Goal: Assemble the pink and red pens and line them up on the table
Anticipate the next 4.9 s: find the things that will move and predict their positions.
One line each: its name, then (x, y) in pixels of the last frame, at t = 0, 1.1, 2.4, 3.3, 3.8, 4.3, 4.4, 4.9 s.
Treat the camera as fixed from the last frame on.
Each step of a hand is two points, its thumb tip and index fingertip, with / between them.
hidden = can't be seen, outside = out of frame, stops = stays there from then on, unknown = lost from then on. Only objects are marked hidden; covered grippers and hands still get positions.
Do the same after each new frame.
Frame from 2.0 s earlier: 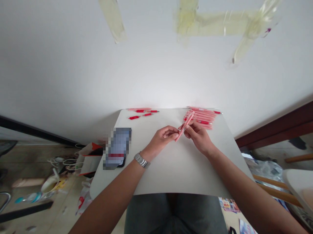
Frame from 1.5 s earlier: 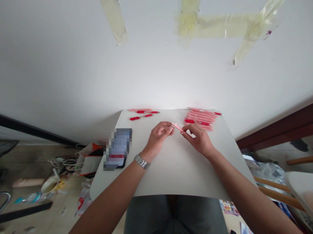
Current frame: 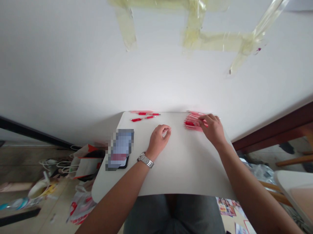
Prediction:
small silver pen tip cone: (154, 116) (154, 116) (154, 116) (154, 116) (154, 116) (154, 116) (154, 116) (161, 114)
left hand: (170, 131)/(171, 130) (170, 131)/(172, 131) (170, 131)/(171, 131) (169, 129)/(170, 129) (155, 121)/(156, 118) (148, 119)/(152, 117) (147, 119)/(152, 117) (152, 118)/(155, 115)
right hand: (200, 120)/(198, 120) (203, 117)/(201, 116) (183, 134)/(186, 138) stops

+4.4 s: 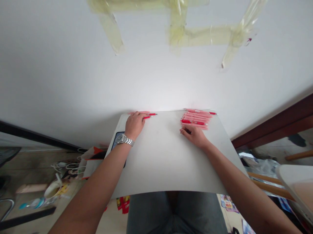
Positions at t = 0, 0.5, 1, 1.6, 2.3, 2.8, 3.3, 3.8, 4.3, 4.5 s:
red retractable pen: (140, 119) (144, 118) (162, 124) (173, 132) (176, 133) (176, 134) (179, 137) (181, 136) (181, 134) (182, 134)
small silver pen tip cone: (151, 116) (157, 113) (163, 110) (168, 119) (167, 123) (168, 124) (172, 130) stops
left hand: (145, 120)/(149, 117) (149, 118)/(151, 115) (164, 120)/(163, 119) (173, 128)/(172, 127) (172, 129)/(171, 127) (168, 128)/(170, 126) (172, 130)/(176, 129) stops
right hand: (181, 131)/(185, 135) (182, 131)/(185, 135) (181, 131)/(185, 135) (180, 131)/(183, 135) (177, 134)/(178, 136) (178, 134)/(179, 138) (178, 134)/(176, 142) (177, 135)/(177, 140) (176, 134)/(178, 137) (176, 135)/(178, 135)

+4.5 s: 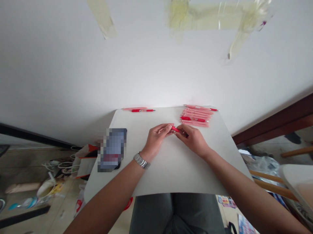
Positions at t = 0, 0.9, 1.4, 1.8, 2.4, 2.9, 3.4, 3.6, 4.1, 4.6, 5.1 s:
left hand: (171, 127)/(173, 126) (172, 128)/(173, 125) (172, 128)/(172, 125) (172, 128)/(173, 125) (172, 127)/(173, 126) (171, 127)/(172, 127) (171, 127)/(171, 126) (171, 127)/(172, 124) (171, 128)/(172, 124) (171, 126)/(169, 129) (167, 124)/(166, 125)

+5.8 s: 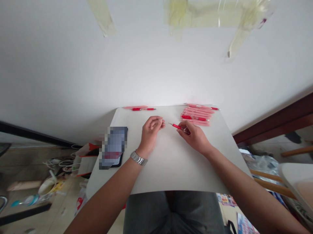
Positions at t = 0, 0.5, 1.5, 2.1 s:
small silver pen tip cone: (163, 122) (157, 119) hidden hidden
left hand: (163, 120)/(162, 119) (159, 120)/(157, 119) (153, 125)/(155, 122) (167, 126)/(168, 122)

